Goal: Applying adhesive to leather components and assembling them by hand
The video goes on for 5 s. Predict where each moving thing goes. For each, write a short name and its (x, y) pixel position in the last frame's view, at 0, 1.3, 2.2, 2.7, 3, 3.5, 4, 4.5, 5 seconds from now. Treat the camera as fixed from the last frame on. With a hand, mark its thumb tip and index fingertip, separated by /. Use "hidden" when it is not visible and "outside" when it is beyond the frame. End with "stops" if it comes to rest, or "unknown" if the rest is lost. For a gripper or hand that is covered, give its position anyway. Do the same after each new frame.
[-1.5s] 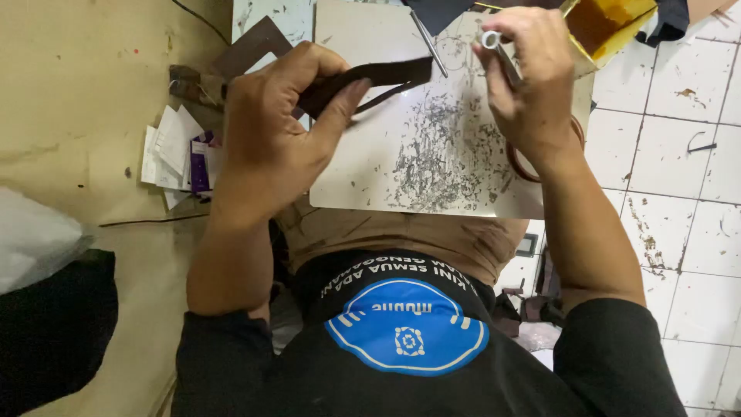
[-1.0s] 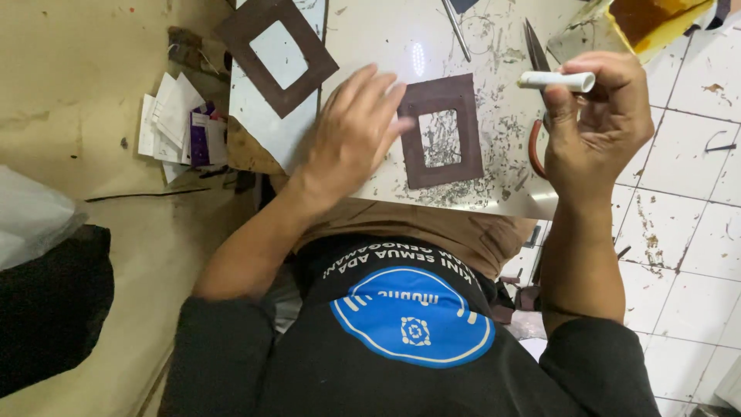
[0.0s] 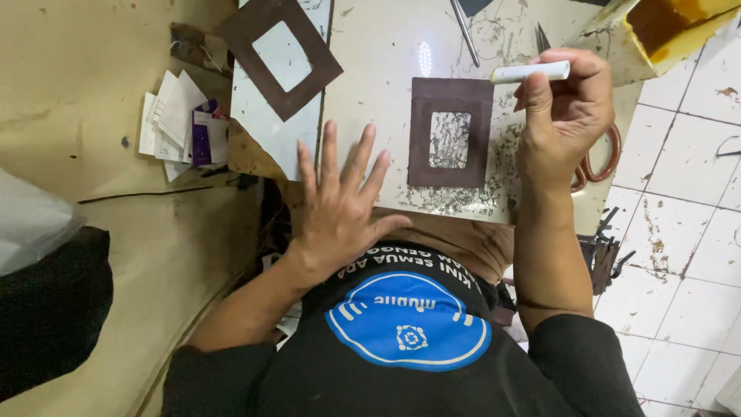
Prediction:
brown leather frame: (450, 133) (469, 158) (471, 156) (472, 162) (472, 162) (472, 162) (472, 162) (458, 159) (466, 151)
white glue applicator stick: (530, 73) (473, 172) (511, 155) (524, 142) (537, 134) (520, 131) (534, 139) (657, 88) outside
left hand: (415, 225)/(392, 153) (442, 175)/(426, 99) (451, 176)/(428, 97) (464, 167)/(460, 136) (448, 151)/(452, 151) (347, 101)/(326, 119) (421, 159)/(418, 128) (438, 126)/(426, 105) (448, 99)/(445, 96)
right hand: (535, 68)/(548, 67) (477, 170)/(477, 159) (521, 155)/(525, 146) (548, 138)/(546, 127) (562, 132)/(553, 122) (546, 126)/(541, 118) (559, 134)/(557, 125) (679, 91)/(689, 84) outside

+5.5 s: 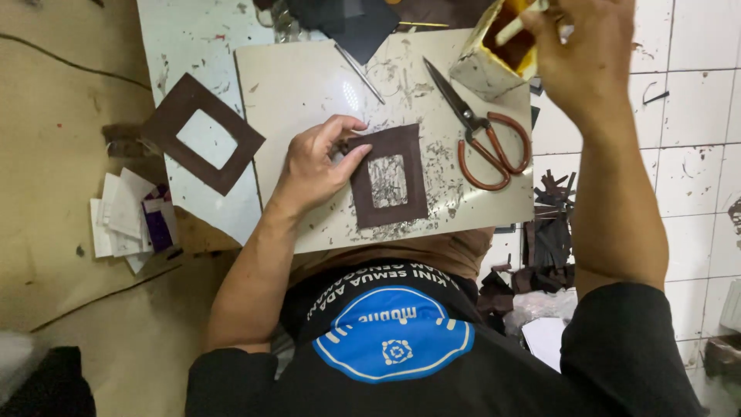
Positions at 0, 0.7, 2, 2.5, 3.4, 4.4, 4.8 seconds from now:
brown leather frame: (388, 177) (378, 176) (373, 172) (377, 171) (385, 203) (378, 175) (375, 172)
white glue applicator stick: (521, 22) (616, 129) (365, 148) (366, 190) (555, 31) (506, 68) (364, 153)
left hand: (369, 149)/(362, 128) (341, 136)/(333, 130) (345, 144)/(338, 127) (345, 147)/(332, 135) (385, 196)/(395, 188) (327, 152)/(322, 133) (333, 159)/(325, 134)
right hand: (525, 13)/(533, 7) (663, 93)/(629, 102) (370, 141)/(366, 132) (369, 185)/(367, 174) (582, 22)/(583, 40) (514, 46)/(508, 49) (374, 151)/(370, 138)

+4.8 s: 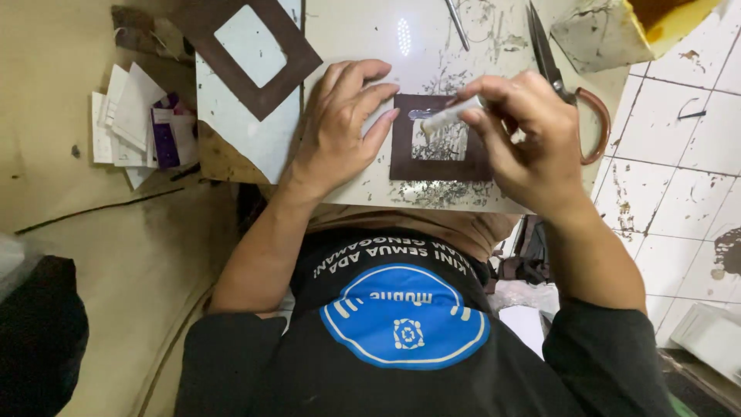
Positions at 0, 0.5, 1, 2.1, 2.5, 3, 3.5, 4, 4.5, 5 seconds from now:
brown leather frame: (441, 138) (434, 137) (440, 133) (455, 163) (442, 148) (435, 144) (434, 143) (434, 143) (435, 143) (478, 176)
white glue applicator stick: (452, 114) (428, 103) (416, 152) outside outside (495, 119) (424, 98) (423, 140) (430, 181) (723, 21)
left hand: (396, 112)/(395, 80) (398, 113)/(397, 89) (397, 111)/(393, 97) (479, 123)/(512, 91) (401, 96)/(396, 99) (390, 104)/(385, 80) (396, 110)/(389, 94) (392, 109)/(386, 107) (394, 110)/(385, 110) (438, 184)/(448, 170)
right hand: (464, 114)/(464, 97) (437, 97)/(436, 83) (421, 149)/(422, 134) outside outside (509, 110)/(511, 90) (434, 92)/(430, 78) (430, 136)/(428, 121) (441, 179)/(429, 168) outside

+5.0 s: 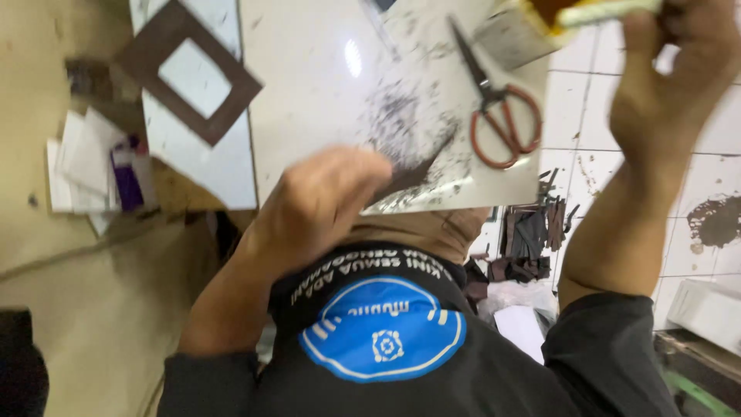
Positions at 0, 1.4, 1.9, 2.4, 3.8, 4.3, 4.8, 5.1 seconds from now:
brown leather frame: (411, 171) (394, 154) (394, 158) (393, 158) (404, 192) (369, 151) stops
white glue applicator stick: (604, 13) (404, 125) (371, 126) (371, 159) (460, 56) (448, 68) stops
left hand: (377, 183)/(382, 169) (340, 141)/(321, 118) (346, 150)/(328, 118) (347, 148)/(330, 124) (395, 201)/(413, 188) (375, 92)/(381, 70) (323, 129)/(321, 119) (293, 121)/(294, 110)
right hand: (634, 5)/(638, 34) (413, 119)/(407, 109) (381, 119)/(372, 110) (376, 156)/(375, 144) (457, 94)/(451, 71) (454, 118)/(439, 80) (435, 116)/(436, 96) (426, 102)/(427, 82)

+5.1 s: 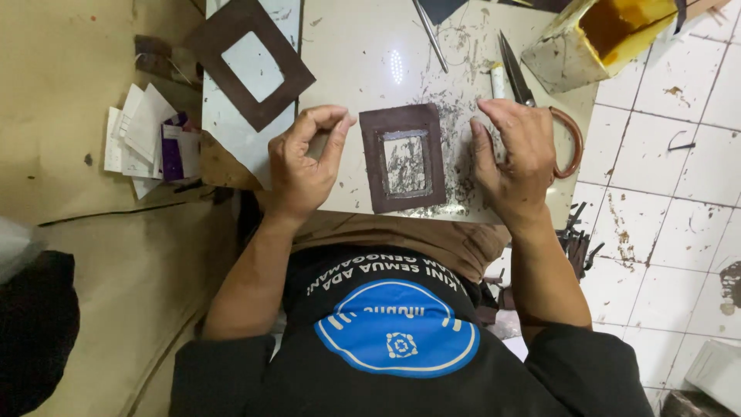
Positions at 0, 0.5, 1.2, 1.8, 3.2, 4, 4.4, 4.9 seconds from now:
clear plastic window sheet: hidden hidden hidden (417, 148) (402, 157) stops
left hand: (343, 120)/(346, 110) (337, 124)/(327, 129) (384, 100)/(377, 76) (403, 153)/(403, 156) (383, 159)/(373, 175) stops
right hand: (472, 118)/(476, 100) outside outside (452, 161)/(459, 140) (430, 152)/(443, 143) stops

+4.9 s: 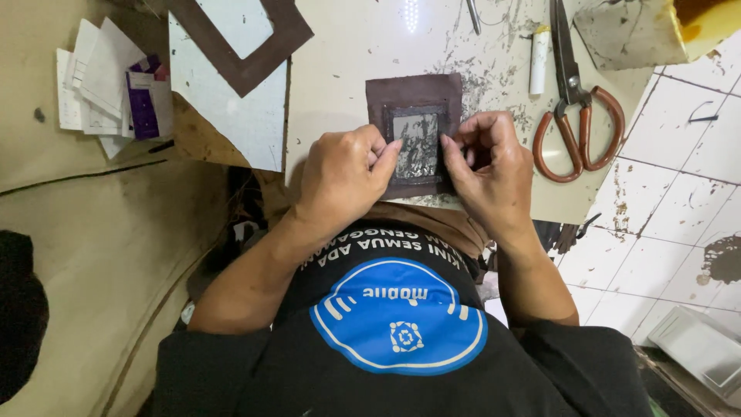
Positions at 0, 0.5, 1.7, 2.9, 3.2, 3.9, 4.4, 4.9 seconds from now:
clear plastic window sheet: (416, 144) (417, 145) (417, 151) (415, 148) (409, 145) (417, 155) (422, 160) (418, 152)
left hand: (395, 147)/(377, 161) (377, 147)/(367, 138) (404, 147)/(402, 115) (399, 203)/(400, 191) (392, 204)/(393, 193) (388, 158)/(388, 127) (374, 109)/(371, 86) (379, 100)/(374, 92)
right hand: (447, 138)/(465, 132) (487, 125)/(501, 117) (421, 97)/(470, 27) (401, 173)/(440, 97) (383, 166)/(410, 60) (431, 100)/(474, 12) (421, 105)/(422, 12) (590, 100)/(544, 54)

